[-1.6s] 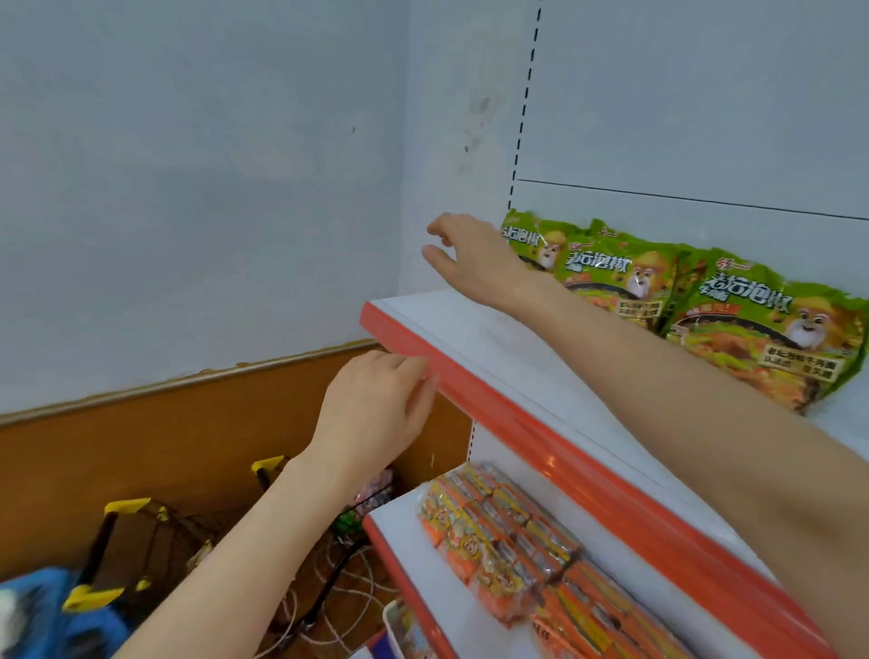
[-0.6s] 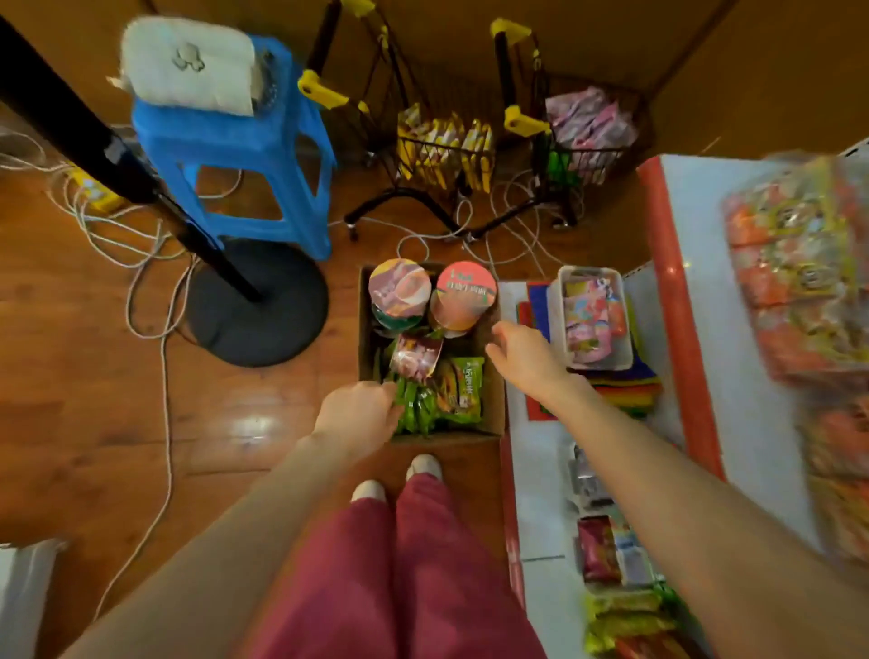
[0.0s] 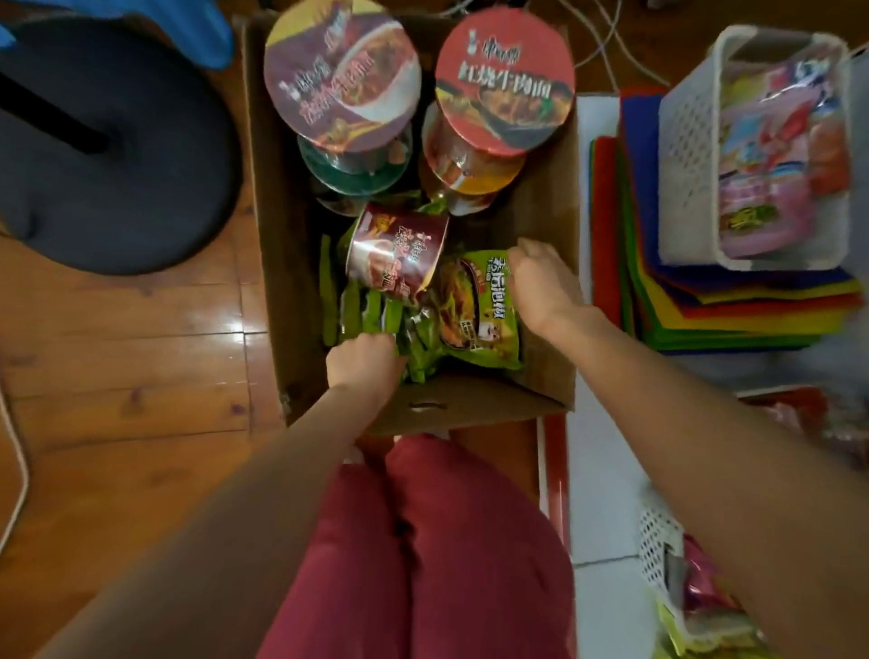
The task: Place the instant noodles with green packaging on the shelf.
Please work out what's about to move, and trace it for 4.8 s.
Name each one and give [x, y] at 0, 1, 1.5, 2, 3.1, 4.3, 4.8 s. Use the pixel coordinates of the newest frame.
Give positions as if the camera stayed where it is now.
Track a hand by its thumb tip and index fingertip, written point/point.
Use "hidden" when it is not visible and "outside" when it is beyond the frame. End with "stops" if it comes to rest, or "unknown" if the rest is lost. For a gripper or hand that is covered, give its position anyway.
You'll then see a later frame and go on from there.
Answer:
green instant noodle packet: [479, 307] [529, 293] hidden hidden hidden hidden hidden
green instant noodle packet: [391, 323] [371, 340] hidden hidden hidden hidden hidden
left hand: [403, 351]/[381, 353] [358, 375]/[354, 376] unknown
right hand: [516, 291]/[512, 248] [568, 266]/[561, 250] unknown

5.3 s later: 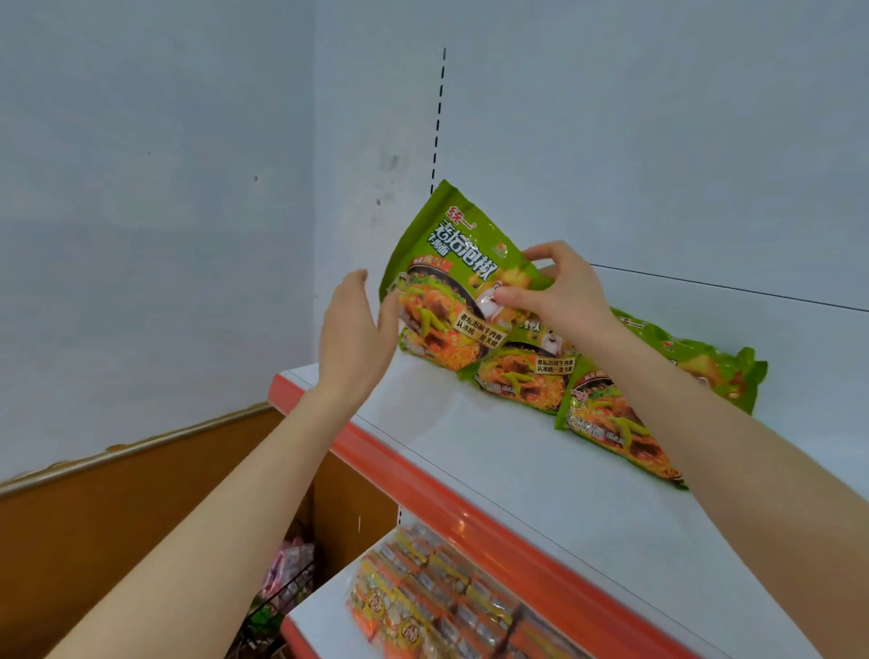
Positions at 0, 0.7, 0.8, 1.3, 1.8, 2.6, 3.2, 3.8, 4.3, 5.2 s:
green instant noodle packet: [459, 283] [431, 326] stops
left hand: [393, 296]/[371, 276] [408, 409]/[410, 423] [408, 409]/[411, 425] [414, 400]/[402, 393] [286, 557]/[268, 591] outside outside outside outside outside
right hand: [490, 291]/[517, 255] [446, 309]/[458, 290] [448, 307]/[463, 292] [441, 288]/[453, 272] [246, 372]/[256, 371] outside outside outside outside outside

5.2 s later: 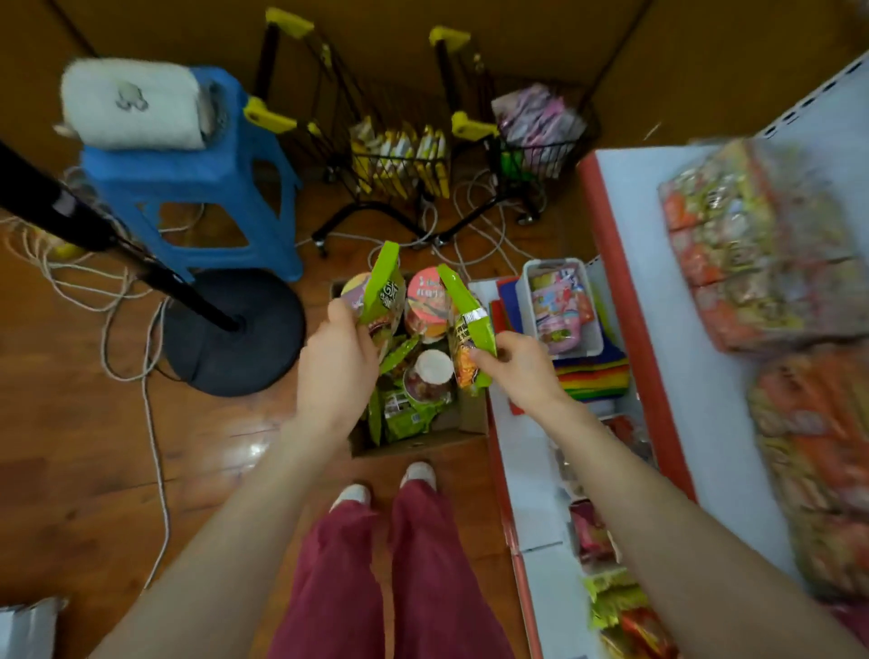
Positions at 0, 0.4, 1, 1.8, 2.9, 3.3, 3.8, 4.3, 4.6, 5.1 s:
green instant noodle packet: [468, 330] [629, 296] hidden hidden hidden hidden hidden hidden hidden hidden
green instant noodle packet: [379, 302] [429, 178] hidden hidden hidden hidden hidden hidden hidden hidden
left hand: [356, 320]/[347, 314] [370, 159]/[352, 158] unknown
right hand: [467, 349]/[484, 368] [646, 299]/[747, 361] unknown

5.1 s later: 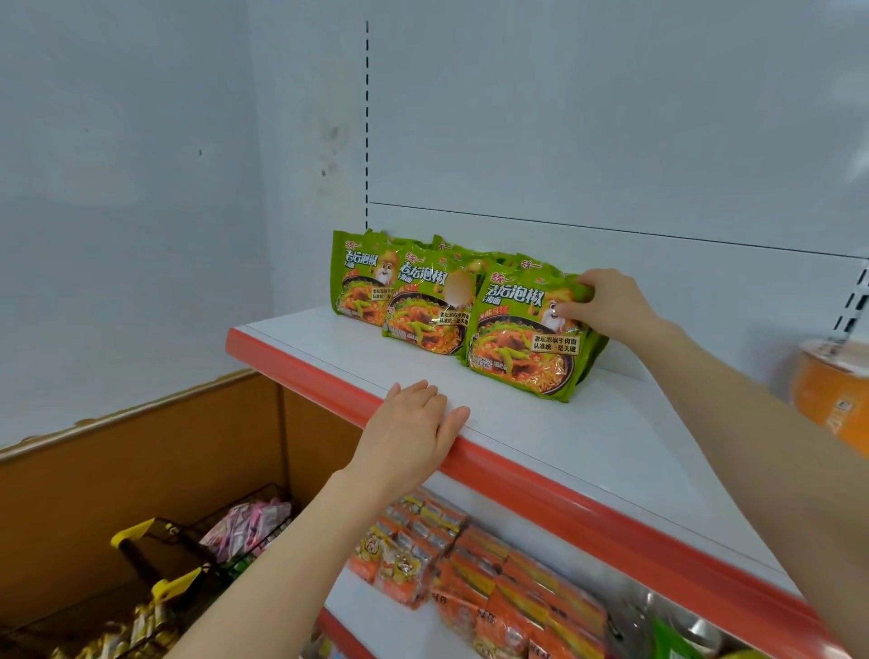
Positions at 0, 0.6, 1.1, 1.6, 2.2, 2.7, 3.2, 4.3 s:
green instant noodle packet: [530, 329] [545, 318] stops
green instant noodle packet: hidden hidden hidden outside outside outside outside [99, 647]
left hand: [461, 405]/[450, 394] [383, 462]/[375, 468] outside outside outside outside outside outside
right hand: [552, 306]/[566, 290] [430, 290]/[431, 282] [139, 533]/[151, 522] outside outside outside outside [152, 593]/[183, 609]

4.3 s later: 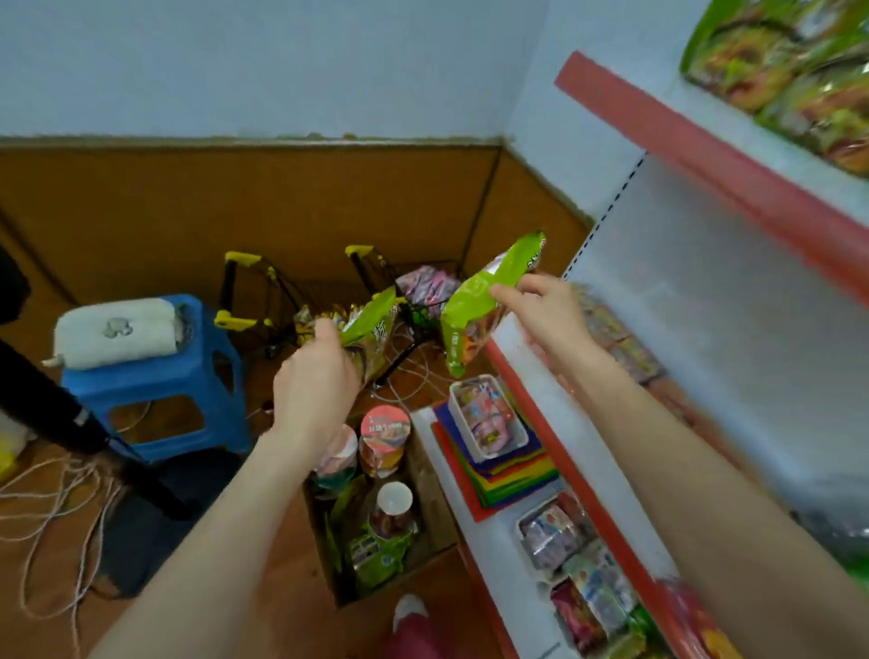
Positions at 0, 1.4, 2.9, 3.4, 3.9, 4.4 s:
green instant noodle packet: [486, 302] [825, 126] [769, 17] [781, 12] outside outside
green instant noodle packet: [368, 333] [563, 238] [521, 206] [531, 187] [620, 44] outside
left hand: [335, 344]/[330, 338] [588, 177]/[578, 172] [547, 130]/[541, 128] [559, 114]/[551, 109] outside outside
right hand: [488, 286]/[521, 309] outside outside outside outside outside

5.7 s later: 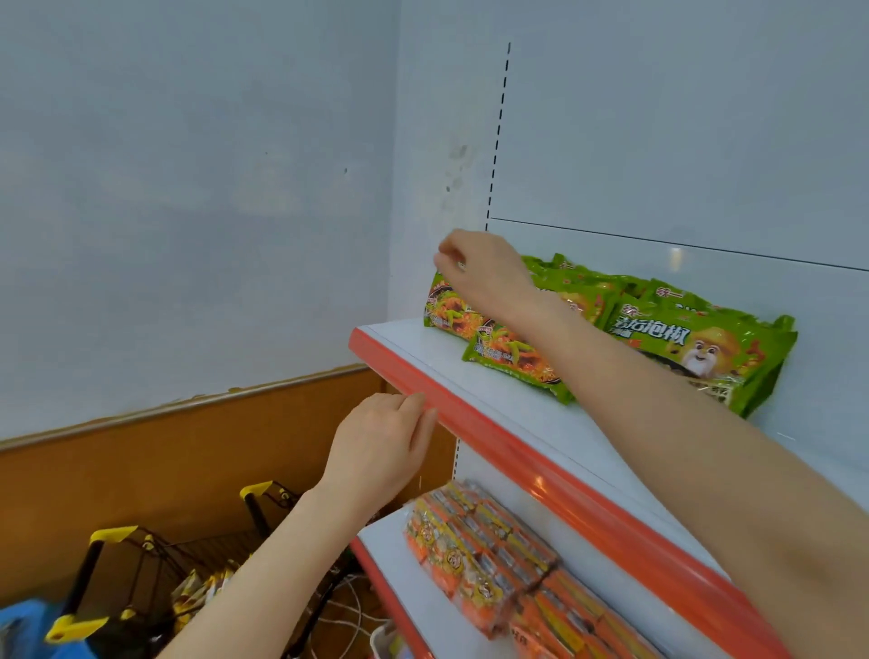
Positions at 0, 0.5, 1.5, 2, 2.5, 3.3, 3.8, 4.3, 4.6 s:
green instant noodle packet: hidden outside outside outside outside outside outside outside [108, 636]
left hand: [436, 407]/[423, 422] outside outside outside outside outside outside outside [79, 597]/[79, 590]
right hand: [442, 248]/[443, 251] [225, 459]/[232, 453] outside outside outside outside outside outside [274, 630]/[291, 626]

